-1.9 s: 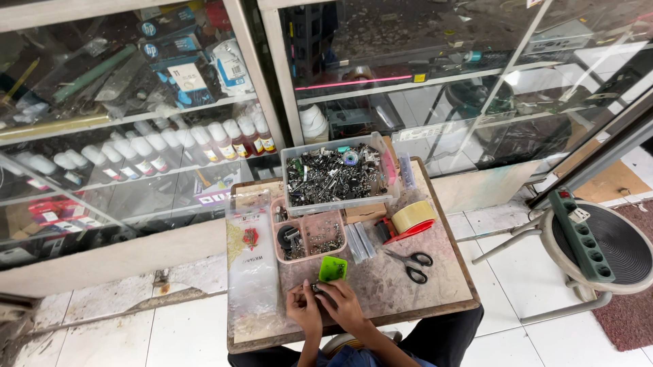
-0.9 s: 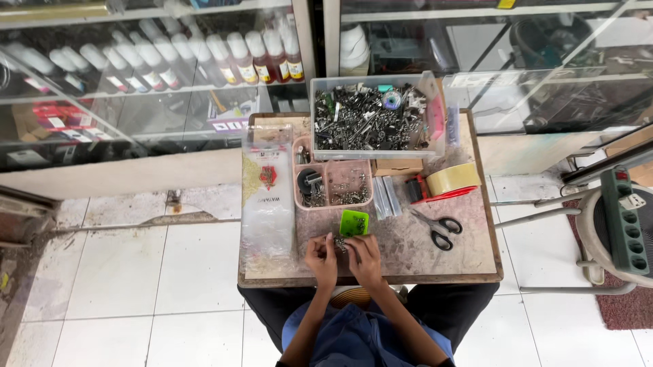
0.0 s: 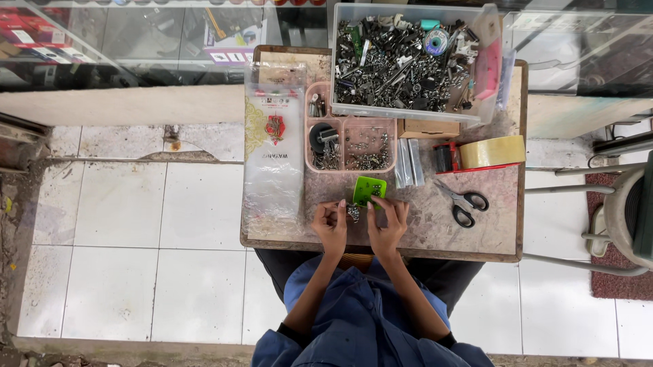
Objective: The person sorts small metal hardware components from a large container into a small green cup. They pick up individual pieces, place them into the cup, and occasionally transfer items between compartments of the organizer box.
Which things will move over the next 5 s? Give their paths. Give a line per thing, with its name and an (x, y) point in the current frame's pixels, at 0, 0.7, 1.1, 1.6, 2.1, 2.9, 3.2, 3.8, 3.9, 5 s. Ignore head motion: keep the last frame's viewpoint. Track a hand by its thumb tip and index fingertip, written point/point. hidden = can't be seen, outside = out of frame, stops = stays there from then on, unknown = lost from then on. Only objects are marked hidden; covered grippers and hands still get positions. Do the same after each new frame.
right hand: (372, 201)/(370, 199) (356, 210)/(352, 208) (357, 214)/(357, 214) (356, 210)/(359, 210) (358, 206)/(359, 211) (366, 209)/(362, 212) (372, 204)/(368, 204) (349, 211)/(358, 211) (347, 212)/(358, 213) (349, 213)/(357, 217)

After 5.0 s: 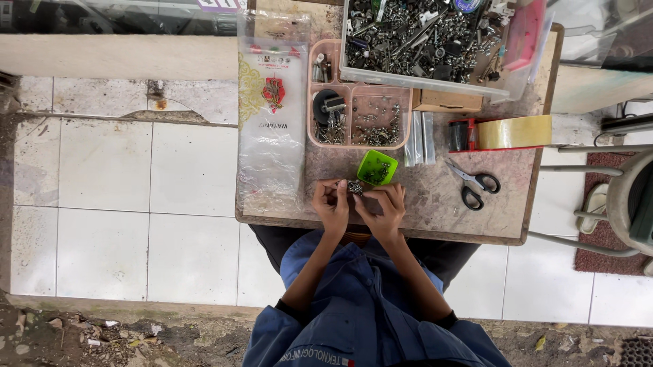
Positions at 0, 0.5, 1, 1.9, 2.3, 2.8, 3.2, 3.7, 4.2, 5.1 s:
right hand: (355, 192)/(363, 197) (356, 191)/(362, 197) (381, 183)/(380, 182) (355, 188)/(360, 189) (356, 185)/(358, 189) (353, 184)/(357, 188) (355, 183)/(359, 190) (357, 193)/(359, 194) (390, 183)/(387, 182) (361, 190)/(360, 189)

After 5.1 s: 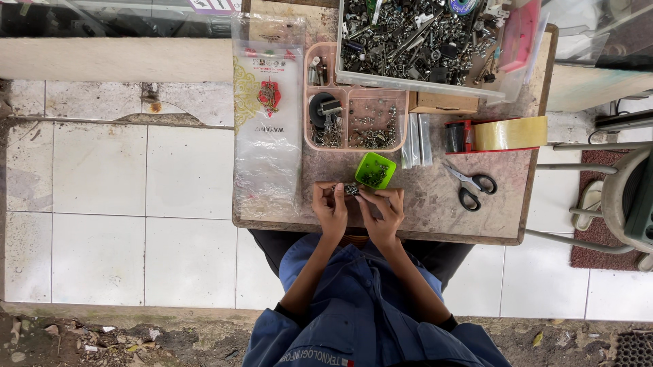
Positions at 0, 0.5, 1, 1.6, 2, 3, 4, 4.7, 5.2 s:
left hand: (336, 184)/(340, 185) (336, 184)/(339, 185) (335, 183)/(339, 185) (338, 182)/(342, 185) (338, 182)/(342, 185) (337, 183)/(341, 184) (337, 182)/(343, 186) (347, 183)/(349, 185) (350, 185)/(350, 186)
right hand: (359, 193)/(359, 192) (386, 185)/(380, 179) (361, 193)/(357, 189) (364, 192)/(362, 195) (389, 184)/(382, 183) (387, 185)/(380, 181) (368, 193)/(370, 199) (365, 193)/(366, 191) (365, 190)/(367, 194)

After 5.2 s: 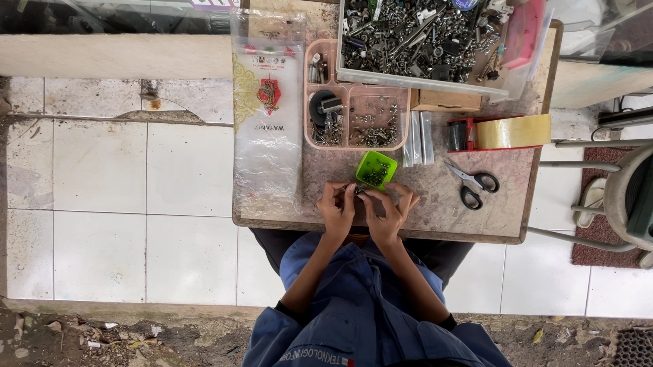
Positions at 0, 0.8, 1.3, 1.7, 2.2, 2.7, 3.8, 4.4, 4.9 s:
right hand: (366, 190)/(368, 194) (365, 191)/(364, 191) (360, 200)/(358, 202) (388, 186)/(383, 186) (359, 191)/(361, 193) (359, 195)/(360, 198) (383, 182)/(382, 176) (364, 193)/(359, 193) (382, 186)/(378, 188)

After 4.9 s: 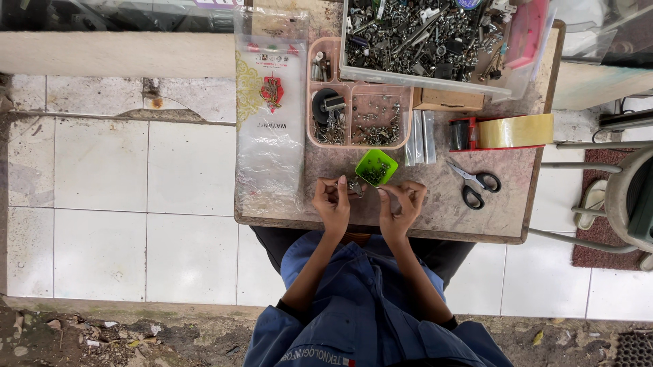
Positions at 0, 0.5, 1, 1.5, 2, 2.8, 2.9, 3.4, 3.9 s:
right hand: (384, 183)/(380, 185) (349, 118)/(345, 119) (357, 187)/(358, 186) (354, 185)/(357, 190) (356, 186)/(358, 192) (354, 190)/(356, 185) (354, 187)/(356, 183) (350, 189)/(349, 191) (379, 176)/(378, 168)

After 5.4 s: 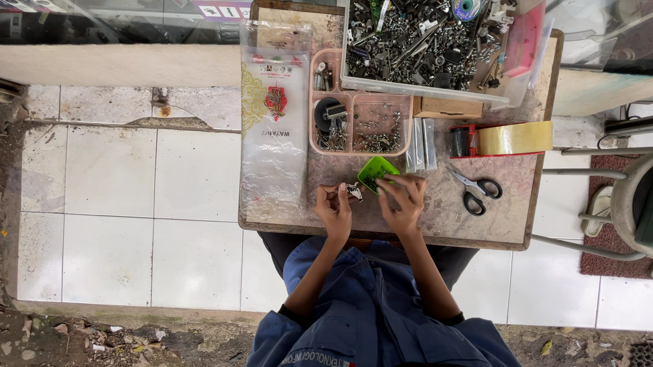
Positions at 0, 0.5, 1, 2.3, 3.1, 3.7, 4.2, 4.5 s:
clump of small metal screws: (354, 191) (366, 200) (366, 198) (369, 196) hidden hidden hidden hidden
left hand: (341, 184)/(345, 190) (356, 187)/(357, 193) (354, 186)/(356, 192) (358, 184)/(358, 193) (357, 186)/(353, 197) stops
right hand: (380, 185)/(374, 181) (373, 191)/(368, 194) (370, 191)/(368, 194) (389, 182)/(383, 182) (369, 201)/(365, 191) stops

